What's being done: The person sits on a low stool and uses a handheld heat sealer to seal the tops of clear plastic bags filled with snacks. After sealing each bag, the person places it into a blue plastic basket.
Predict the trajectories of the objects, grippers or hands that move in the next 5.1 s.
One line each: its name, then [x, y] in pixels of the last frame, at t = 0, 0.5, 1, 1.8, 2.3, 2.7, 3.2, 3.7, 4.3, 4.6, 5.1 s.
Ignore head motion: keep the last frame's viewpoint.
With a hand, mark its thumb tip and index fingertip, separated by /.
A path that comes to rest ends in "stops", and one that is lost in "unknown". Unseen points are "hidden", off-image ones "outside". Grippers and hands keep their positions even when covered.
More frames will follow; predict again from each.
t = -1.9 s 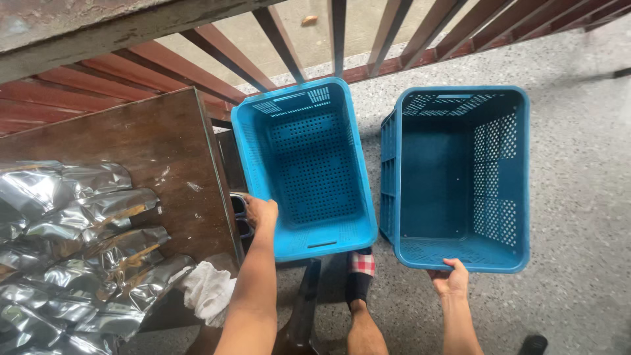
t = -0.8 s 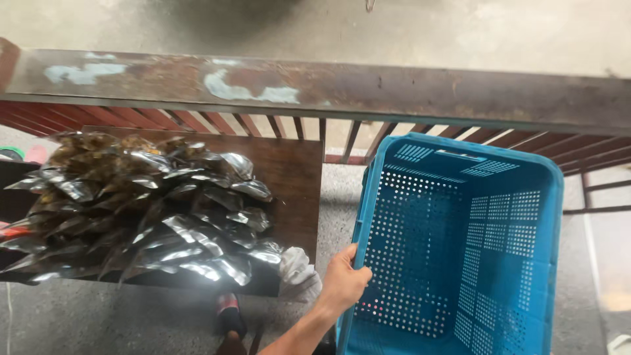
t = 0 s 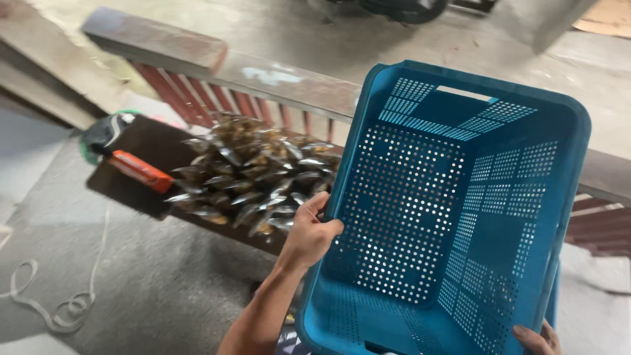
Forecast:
light blue plastic basket: [439, 212] [302, 237] [145, 267] outside outside outside [43, 192] [91, 187] [102, 176] [93, 159] [108, 142]
left hand: [338, 226]/[349, 209] [142, 325]/[137, 315] outside outside outside outside outside [60, 189]/[61, 187] [74, 178]/[71, 172] [77, 170]/[75, 174] [110, 150]/[126, 158]
right hand: [518, 326]/[513, 300] [430, 329]/[426, 297] [274, 340]/[280, 301] [31, 293]/[41, 264] outside [7, 227]/[18, 211] [65, 217]/[77, 203] [99, 208]/[115, 204] [107, 199]/[123, 197] [95, 200]/[119, 199] [121, 193]/[145, 185]

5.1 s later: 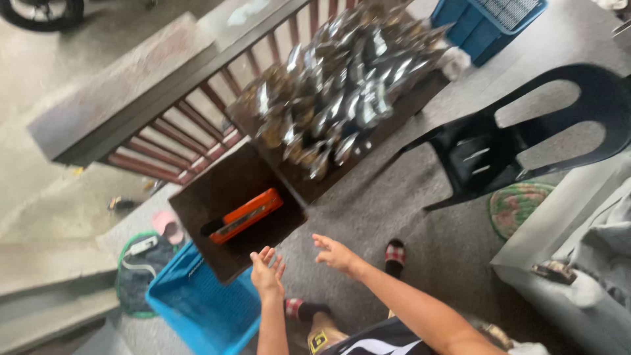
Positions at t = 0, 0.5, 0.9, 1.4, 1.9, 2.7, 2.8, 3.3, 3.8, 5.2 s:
black plastic chair: [503, 143] [503, 143] [503, 143] [503, 143] [503, 143] [497, 174] [502, 176] [512, 202] [527, 224] [408, 222]
left hand: [252, 257]/[267, 250] [287, 196]/[291, 193] [307, 155]/[305, 159] [320, 119]/[322, 123] [343, 108]/[350, 112] [373, 85]/[377, 91] [374, 85]/[378, 92] [358, 98]/[361, 106] [339, 140]/[344, 143] [316, 171]/[318, 166]
right hand: [318, 259]/[314, 236] [373, 198]/[369, 179] [392, 172]/[391, 157] [414, 148]/[415, 139] [488, 121]/[491, 116] [582, 151]/[595, 136] [596, 153]/[606, 143] [625, 187]/outside [546, 187]/[549, 192] [427, 231]/[416, 234]

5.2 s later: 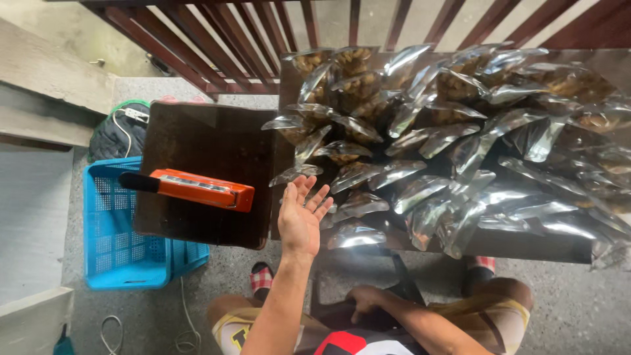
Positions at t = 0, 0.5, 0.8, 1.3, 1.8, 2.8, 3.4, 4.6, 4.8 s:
black plastic chair: [360, 281] [333, 260] [307, 266] [307, 266] [311, 260] stops
orange heat sealer: [197, 189] [197, 189] [197, 189] [197, 189] [197, 189] [197, 189] [150, 232] [165, 214] [161, 213]
clear foil snack bag: hidden hidden [307, 225] [307, 225] [307, 225] [195, 249] [182, 233] [186, 225] [184, 224]
left hand: [290, 184]/[305, 176] [281, 192]/[293, 186] [264, 206]/[278, 209] [251, 200]/[260, 203] [270, 218]/[275, 220] [197, 261]/[210, 234] [175, 234]/[195, 208] [179, 227]/[198, 203] [177, 226]/[197, 203]
right hand: [357, 322]/[349, 308] [319, 288]/[312, 265] [314, 277]/[309, 252] [317, 277]/[311, 253] [322, 250]/[298, 237] [212, 204]/[205, 175] [198, 182]/[163, 167] [195, 183]/[176, 168] [205, 189]/[175, 169]

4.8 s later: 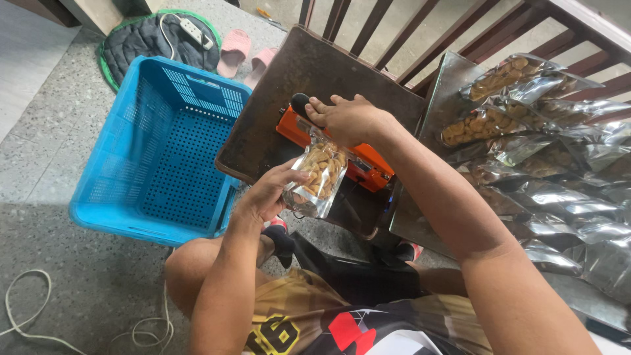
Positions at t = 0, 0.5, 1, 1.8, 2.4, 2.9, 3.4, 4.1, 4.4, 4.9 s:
clear foil snack bag: [318, 175] [320, 172] [318, 172] [318, 178] [323, 215] [338, 224] [149, 235] [232, 142] [239, 136] hidden
left hand: [306, 174]/[315, 158] [307, 172]/[316, 157] [306, 171]/[315, 157] [305, 178]/[315, 159] [283, 233]/[311, 194] [291, 242]/[330, 202] [155, 199]/[136, 175] [230, 142]/[223, 144] [240, 136]/[235, 138] [182, 103]/[185, 105]
right hand: [341, 146]/[307, 107] [340, 136]/[309, 106] [335, 134]/[310, 106] [334, 137]/[306, 105] [373, 173]/[364, 169] [389, 188]/[376, 184] [176, 195]/[151, 185] [342, 121]/[332, 97] [280, 115]/[266, 96] [303, 132]/[287, 109]

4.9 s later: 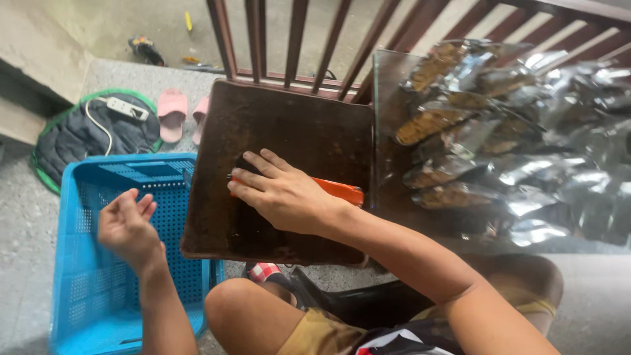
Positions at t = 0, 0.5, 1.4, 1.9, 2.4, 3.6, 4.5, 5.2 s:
orange heat sealer: [320, 191] [320, 191] [320, 191] [300, 197] [298, 193] [297, 190] [300, 203] [294, 195]
clear foil snack bag: [452, 196] [423, 184] [286, 228] [286, 214] [290, 214] [296, 219] [294, 239] [303, 241]
left hand: [127, 198]/[133, 197] [413, 232]/[413, 227] [291, 254]/[299, 229] [274, 224]/[285, 222] [276, 218]/[286, 220] [280, 216]/[293, 217] [271, 273]/[289, 246] [284, 308]/[285, 259]
right hand: [256, 199]/[233, 182] [473, 192]/[470, 177] [340, 197]/[320, 157] [295, 193]/[270, 164] [294, 188]/[266, 166] [264, 169]/[286, 172] [317, 180]/[301, 158] [315, 251]/[305, 238]

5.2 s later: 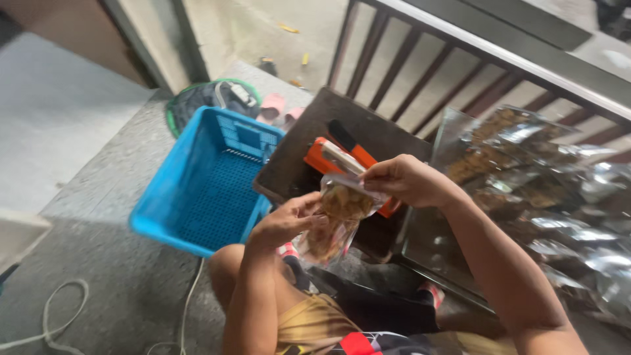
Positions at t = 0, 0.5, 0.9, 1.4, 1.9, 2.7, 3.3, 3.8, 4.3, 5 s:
clear foil snack bag: [340, 212] [220, 173] [252, 177] hidden hidden hidden hidden hidden hidden hidden
clear foil snack bag: [484, 200] [484, 200] [484, 200] [484, 200] [463, 200] [341, 213] [337, 193] stops
left hand: [326, 220]/[335, 195] [215, 159]/[212, 156] [250, 175]/[247, 179] [259, 173]/[260, 176] [274, 145]/[280, 153] [342, 219]/[341, 195] [328, 180]/[340, 187] stops
right hand: [364, 186]/[356, 182] [232, 163]/[219, 148] [271, 141]/[259, 129] [318, 136]/[309, 113] [469, 190]/[471, 177] [372, 155]/[360, 125] [352, 153]/[337, 132] [340, 144]/[334, 132] [336, 132]/[339, 130] [341, 140]/[338, 130]

